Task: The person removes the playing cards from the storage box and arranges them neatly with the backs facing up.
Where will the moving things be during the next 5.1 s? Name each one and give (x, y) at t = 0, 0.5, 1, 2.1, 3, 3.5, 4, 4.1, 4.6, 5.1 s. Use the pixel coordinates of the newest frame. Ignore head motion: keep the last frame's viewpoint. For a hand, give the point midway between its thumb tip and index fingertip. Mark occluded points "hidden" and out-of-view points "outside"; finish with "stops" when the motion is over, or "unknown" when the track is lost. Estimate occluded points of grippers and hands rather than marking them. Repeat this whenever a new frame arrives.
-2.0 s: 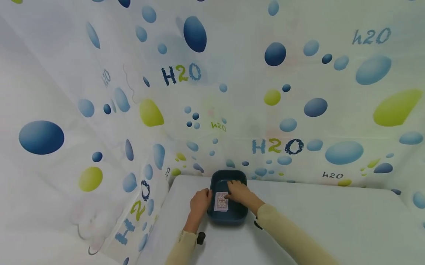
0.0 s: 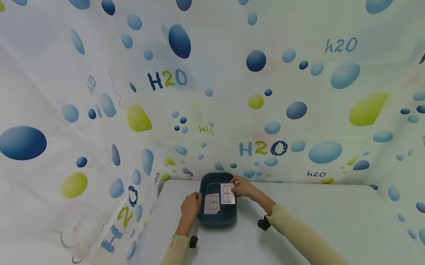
red-backed playing card: (228, 194) (246, 196) (252, 204) stops
red-backed playing card: (213, 203) (213, 203) (213, 203) (213, 203) (211, 202) (212, 200) (214, 196) (216, 195) (236, 193) (252, 199)
right hand: (226, 187) (244, 189) (248, 198) (223, 182) (211, 201) (213, 193) (213, 190) (216, 189) (235, 188) (251, 194)

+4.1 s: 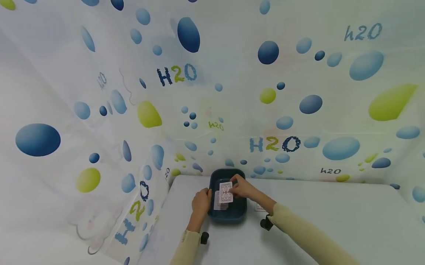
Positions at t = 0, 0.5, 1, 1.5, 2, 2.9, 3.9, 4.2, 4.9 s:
red-backed playing card: (226, 192) (246, 190) (263, 197) (275, 201) stops
right hand: (226, 186) (245, 185) (261, 191) (273, 195) (275, 198) (257, 187) (216, 196) (216, 198) (220, 189)

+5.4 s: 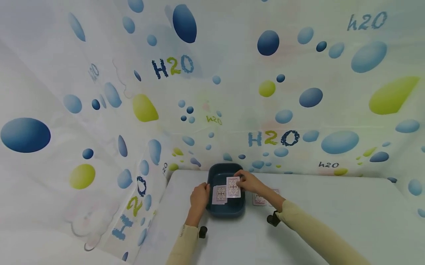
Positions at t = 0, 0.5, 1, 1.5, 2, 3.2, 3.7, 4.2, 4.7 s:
red-backed playing card: (233, 187) (252, 188) (271, 190) (290, 198) stops
right hand: (231, 180) (248, 180) (267, 183) (285, 190) (286, 191) (227, 179) (215, 187) (219, 190) (222, 183)

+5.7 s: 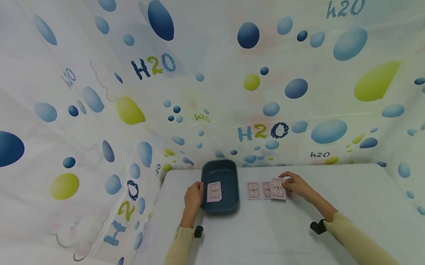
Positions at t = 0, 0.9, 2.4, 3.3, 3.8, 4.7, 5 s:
red-backed playing card: (279, 188) (299, 188) stops
red-backed playing card: (214, 191) (214, 191) (214, 191) (214, 191) (213, 190) (220, 184) (233, 185)
right hand: (275, 181) (295, 181) (258, 174) (212, 182) (211, 188) (217, 178) (229, 177)

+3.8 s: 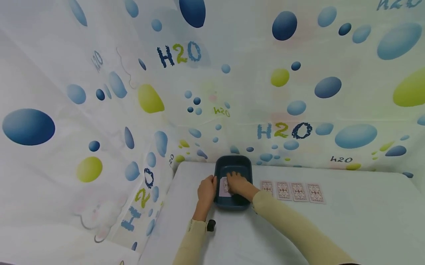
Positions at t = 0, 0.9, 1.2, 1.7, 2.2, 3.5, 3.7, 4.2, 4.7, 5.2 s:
red-backed playing card: (226, 186) (235, 181) (248, 183) (265, 180) (284, 180) (321, 192) (331, 196) stops
right hand: (224, 183) (231, 174) (244, 175) (260, 171) (279, 172) (316, 184) (325, 187) (327, 188) (328, 185) (301, 182)

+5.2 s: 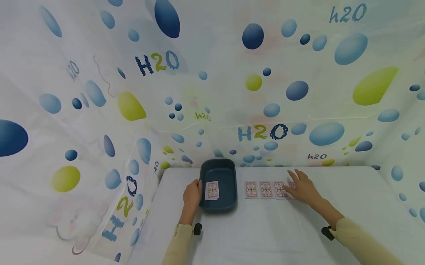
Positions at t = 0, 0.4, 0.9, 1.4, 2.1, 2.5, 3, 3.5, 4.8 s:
red-backed playing card: (212, 190) (212, 190) (212, 190) (212, 190) (211, 189) (211, 190) (213, 189) (216, 188) (265, 185)
right hand: (281, 179) (259, 183) (229, 179) (209, 180) (208, 185) (207, 185) (208, 186) (212, 183) (259, 178)

